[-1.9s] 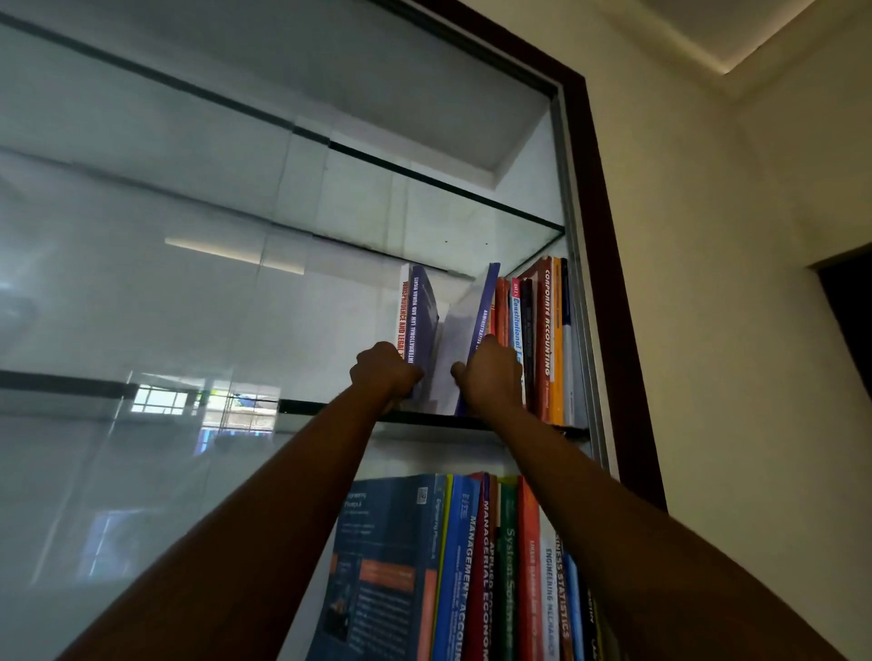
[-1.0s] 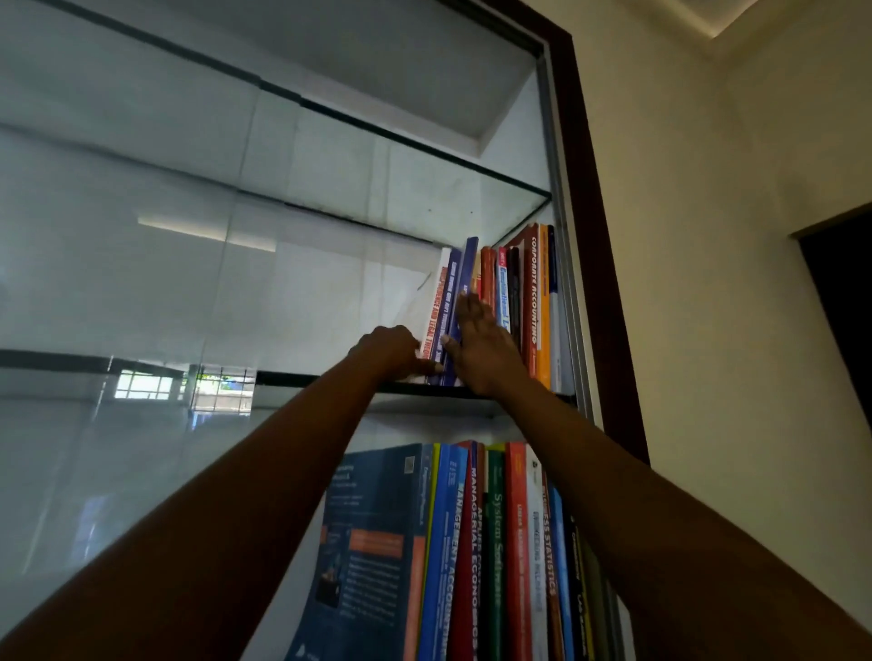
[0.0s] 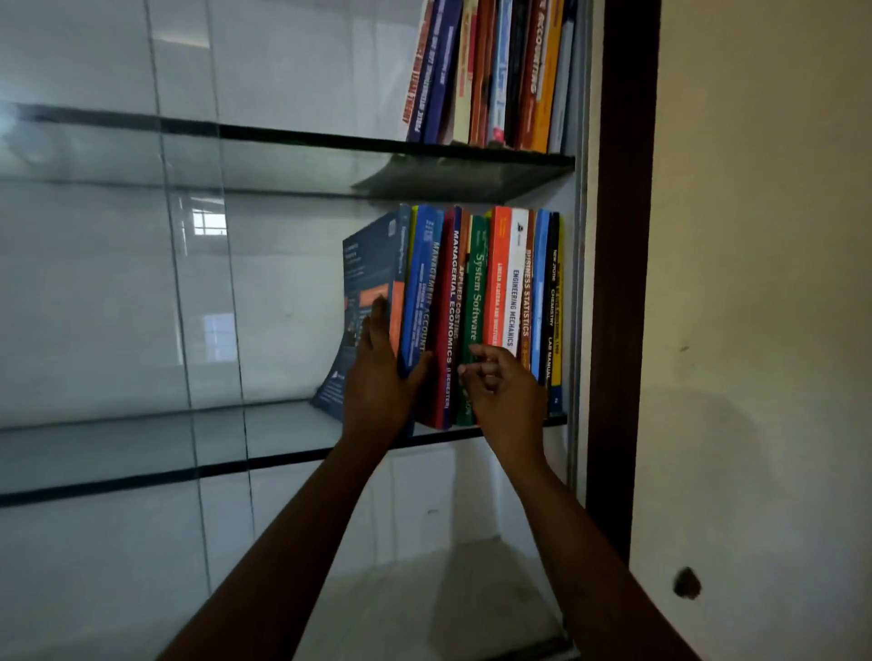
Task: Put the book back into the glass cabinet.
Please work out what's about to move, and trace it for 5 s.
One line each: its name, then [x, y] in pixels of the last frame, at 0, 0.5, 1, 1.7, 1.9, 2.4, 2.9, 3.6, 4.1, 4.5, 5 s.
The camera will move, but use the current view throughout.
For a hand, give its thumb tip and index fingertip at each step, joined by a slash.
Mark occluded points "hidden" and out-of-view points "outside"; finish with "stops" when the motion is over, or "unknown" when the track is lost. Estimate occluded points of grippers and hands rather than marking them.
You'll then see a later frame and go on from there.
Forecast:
yellow book with blue band: [559, 313] [559, 313] [559, 313] [562, 300] [559, 302] [536, 297] [544, 304] [561, 295] [595, 302] [621, 330] [682, 338]
bunch of blue textbooks: [395, 313] [380, 299] [409, 316] stops
left hand: [428, 349]/[373, 295] [413, 336]/[354, 299] [503, 352]/[489, 289] [526, 333]/[546, 298] [527, 329]/[540, 298] [518, 322]/[525, 300] [514, 323]/[525, 300] [507, 325]/[513, 303] [528, 331]/[561, 304] [534, 314]/[575, 278] [532, 381]/[530, 335]
right hand: [459, 369]/[468, 347] [441, 367]/[455, 340] [509, 380]/[524, 342] [548, 357]/[563, 330] [545, 351]/[562, 326] [530, 339]/[544, 310] [531, 342]/[554, 303] [574, 326]/[590, 318] [617, 329]/[640, 310] [650, 367]/[661, 348] [759, 385]/[772, 358]

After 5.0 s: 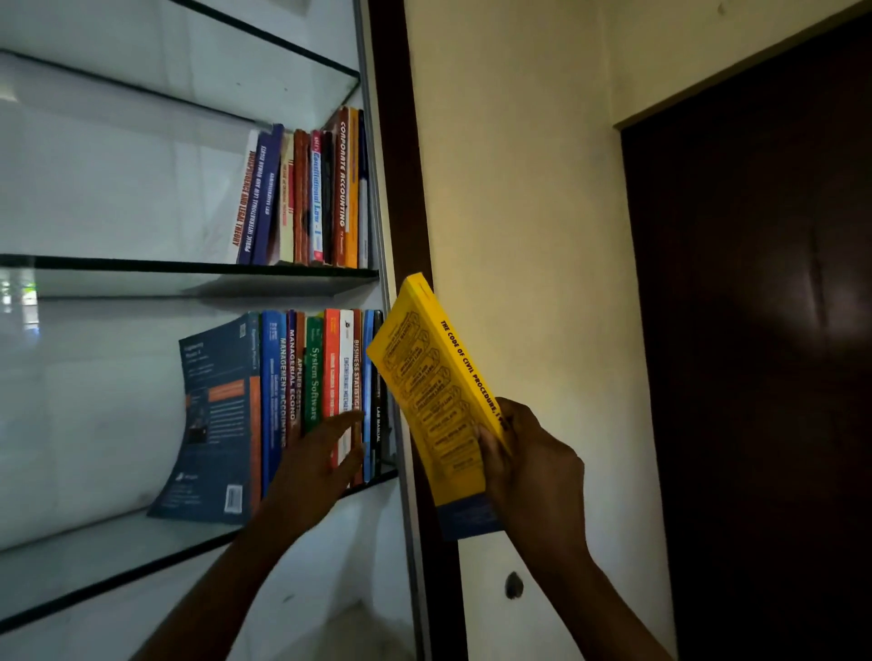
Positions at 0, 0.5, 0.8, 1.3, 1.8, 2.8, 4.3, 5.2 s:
yellow book with blue band: [439, 406] [290, 423] [194, 403] [220, 407] [202, 417] [206, 414] stops
left hand: [359, 448]/[356, 411] [107, 489]/[83, 440] [152, 433]/[130, 394] [202, 402]/[237, 404] [236, 436]/[209, 403] [245, 473]/[215, 424] outside outside
right hand: [474, 430]/[484, 411] [330, 442]/[346, 421] [215, 454]/[244, 425] [210, 467]/[252, 420] [291, 452]/[320, 413] [297, 466]/[333, 418] outside [152, 626]/[149, 622]

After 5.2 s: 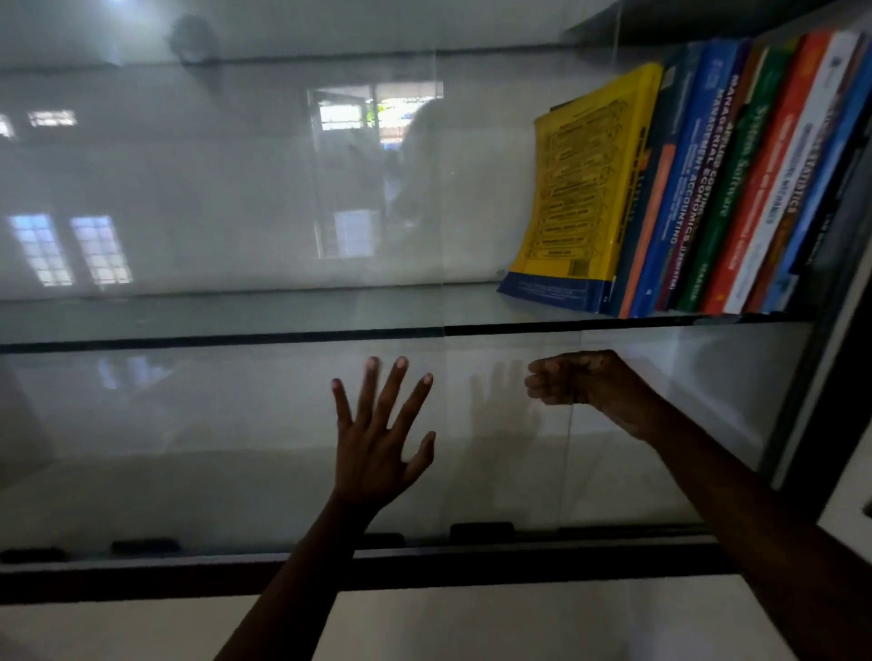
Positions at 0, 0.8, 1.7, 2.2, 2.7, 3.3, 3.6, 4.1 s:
sliding glass cabinet door: [368, 232] [583, 226] hidden hidden [576, 249] [565, 286] [565, 286] hidden
left hand: [448, 424]/[441, 364] [616, 397]/[635, 339] unknown
right hand: [550, 373]/[526, 369] [633, 393]/[612, 392] unknown

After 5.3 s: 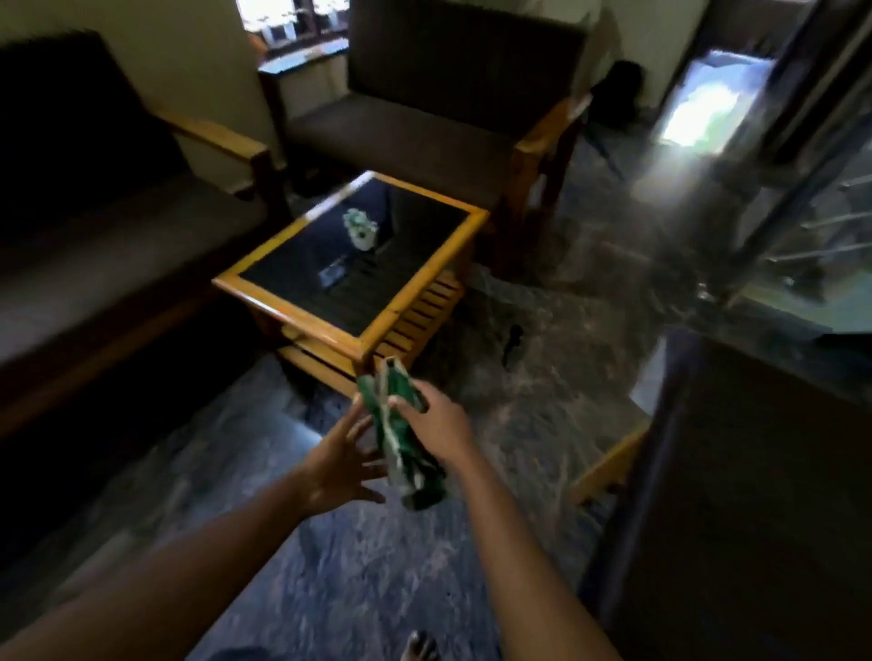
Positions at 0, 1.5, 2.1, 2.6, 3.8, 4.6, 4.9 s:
green and white striped cloth: [403, 436] outside outside outside hidden hidden hidden
left hand: [366, 398]/[393, 417] outside outside outside unknown
right hand: [395, 396]/[403, 379] outside outside outside unknown

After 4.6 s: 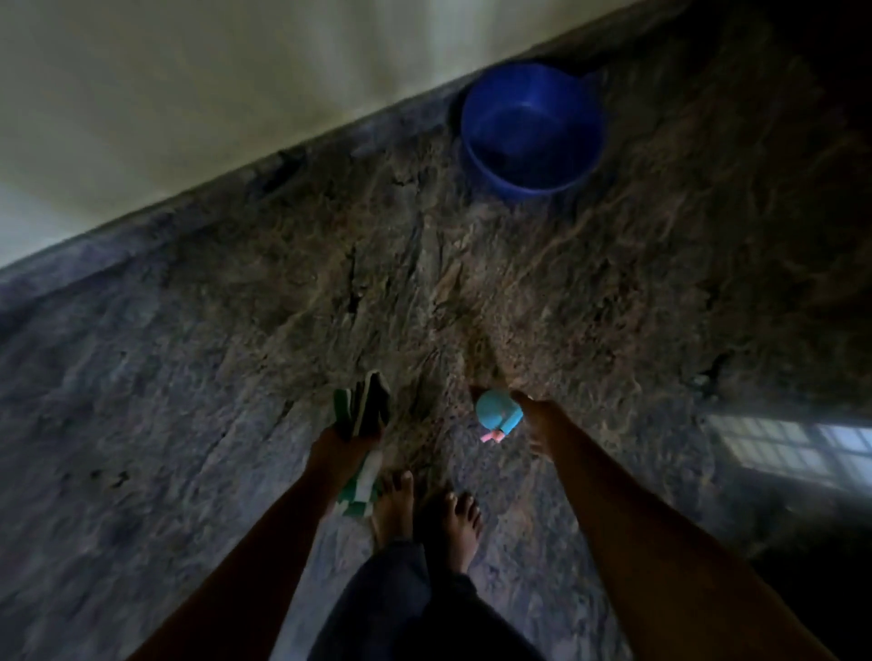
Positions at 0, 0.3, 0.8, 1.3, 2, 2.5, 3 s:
green and white striped cloth: [361, 439] [385, 433] [354, 416] [625, 98] [623, 99] [590, 108] [557, 65]
blue spray bottle with pink trigger: [497, 413] [497, 403] [646, 336] outside [586, 9] [552, 73] [569, 30]
left hand: [375, 427]/[358, 430] [399, 427]/[390, 430] [382, 392]/[358, 401] [663, 62]/[615, 100] [619, 80]/[609, 101] [574, 90]/[575, 106] [647, 87]/[650, 58]
right hand: [511, 396]/[516, 415] [508, 416]/[512, 416] [728, 334]/[722, 296] outside outside [566, 80]/[538, 77] [598, 46]/[573, 55]

